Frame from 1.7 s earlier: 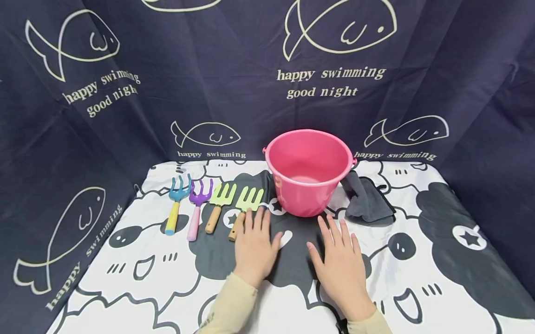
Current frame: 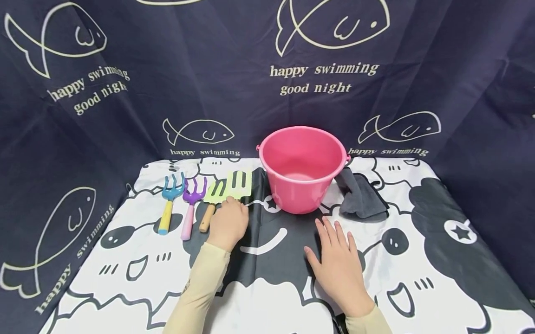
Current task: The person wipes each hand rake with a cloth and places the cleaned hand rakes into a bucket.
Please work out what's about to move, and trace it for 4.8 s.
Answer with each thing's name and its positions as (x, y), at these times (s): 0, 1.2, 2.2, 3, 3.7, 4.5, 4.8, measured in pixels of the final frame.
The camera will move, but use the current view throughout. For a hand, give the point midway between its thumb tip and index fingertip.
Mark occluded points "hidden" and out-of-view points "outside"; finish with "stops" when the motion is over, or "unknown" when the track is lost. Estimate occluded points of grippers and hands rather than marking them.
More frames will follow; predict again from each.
light green hand rake with wooden handle: (237, 193) (288, 166) (292, 167) stops
gray cloth with black trim: (361, 197) (361, 197) (361, 197) (353, 185) (353, 183) (376, 154) (359, 144)
left hand: (242, 208) (290, 187) stops
right hand: (318, 236) (314, 234) (345, 191) (353, 187) (358, 184) (387, 151) (375, 147)

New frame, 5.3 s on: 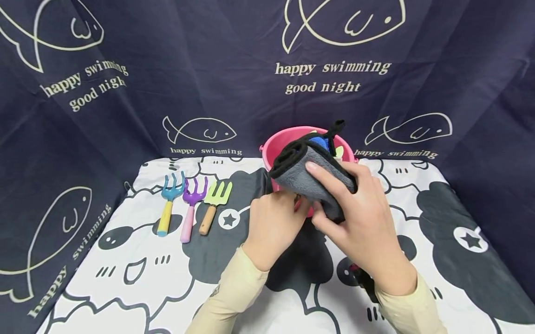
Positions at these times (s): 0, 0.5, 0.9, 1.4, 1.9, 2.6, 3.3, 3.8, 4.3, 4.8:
light green hand rake with wooden handle: (311, 182) (310, 182) (313, 182) (316, 185) (318, 185) (321, 186) (325, 187) stops
gray cloth with black trim: (311, 173) (305, 172) (308, 172) (312, 173) (315, 172) (321, 169) (327, 169) (357, 157) (366, 150) (381, 147)
left hand: (303, 203) (305, 201) (309, 201) (309, 206) (311, 205) (316, 202) (320, 202) (321, 207) (316, 208) (316, 208)
right hand: (322, 187) (305, 187) (310, 188) (317, 184) (321, 182) (328, 178) (334, 177) (366, 162) (374, 154) (387, 149)

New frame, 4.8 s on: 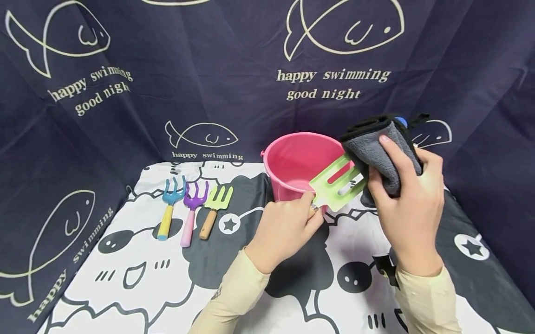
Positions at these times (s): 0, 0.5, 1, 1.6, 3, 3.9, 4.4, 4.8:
light green hand rake with wooden handle: (327, 195) (323, 194) (316, 182) (316, 183) (311, 185) (313, 185) (311, 185) (308, 184)
gray cloth with black trim: (381, 151) (390, 150) (392, 150) (358, 167) (306, 183) (311, 178) (309, 177) (306, 176)
left hand: (316, 212) (317, 209) (312, 199) (309, 199) (304, 202) (305, 208) (302, 209) (299, 208)
right hand: (387, 153) (396, 153) (397, 157) (364, 174) (311, 194) (319, 189) (316, 187) (314, 183)

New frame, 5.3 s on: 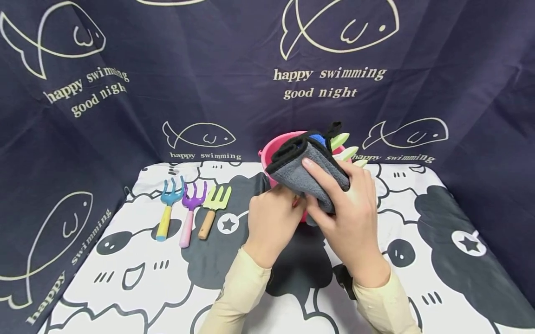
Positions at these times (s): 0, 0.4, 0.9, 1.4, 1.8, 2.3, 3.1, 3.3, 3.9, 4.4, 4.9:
gray cloth with black trim: (308, 170) (311, 166) (323, 160) (330, 159) (340, 155) (349, 152) (361, 150) (364, 149) (369, 148) (379, 145) (381, 146)
left hand: (300, 203) (301, 198) (297, 194) (295, 195) (293, 199) (294, 198) (292, 199) (292, 199) (301, 201) (303, 195) (306, 190)
right hand: (314, 176) (319, 173) (333, 169) (339, 166) (347, 161) (355, 159) (368, 156) (369, 155) (375, 152) (387, 148) (389, 151)

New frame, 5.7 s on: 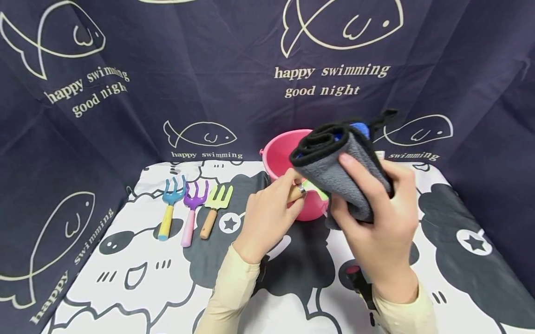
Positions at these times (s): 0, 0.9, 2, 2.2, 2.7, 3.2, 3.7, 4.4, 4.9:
gray cloth with black trim: (339, 165) (310, 171) (310, 169) (309, 170) (308, 170) (307, 170) (309, 172) (314, 169) (322, 166)
right hand: (350, 176) (318, 181) (318, 179) (318, 180) (316, 180) (315, 180) (317, 181) (320, 178) (328, 176)

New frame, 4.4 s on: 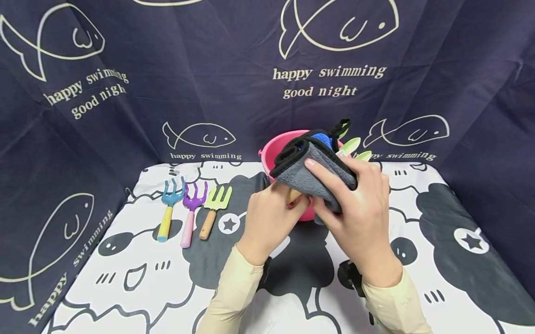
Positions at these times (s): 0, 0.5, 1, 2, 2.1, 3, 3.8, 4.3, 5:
gray cloth with black trim: (313, 168) (320, 165) (331, 162) (347, 155) (349, 155) (373, 149) (310, 172) stops
right hand: (319, 177) (327, 174) (340, 169) (354, 161) (357, 161) (376, 153) (319, 183) (315, 180) (317, 178)

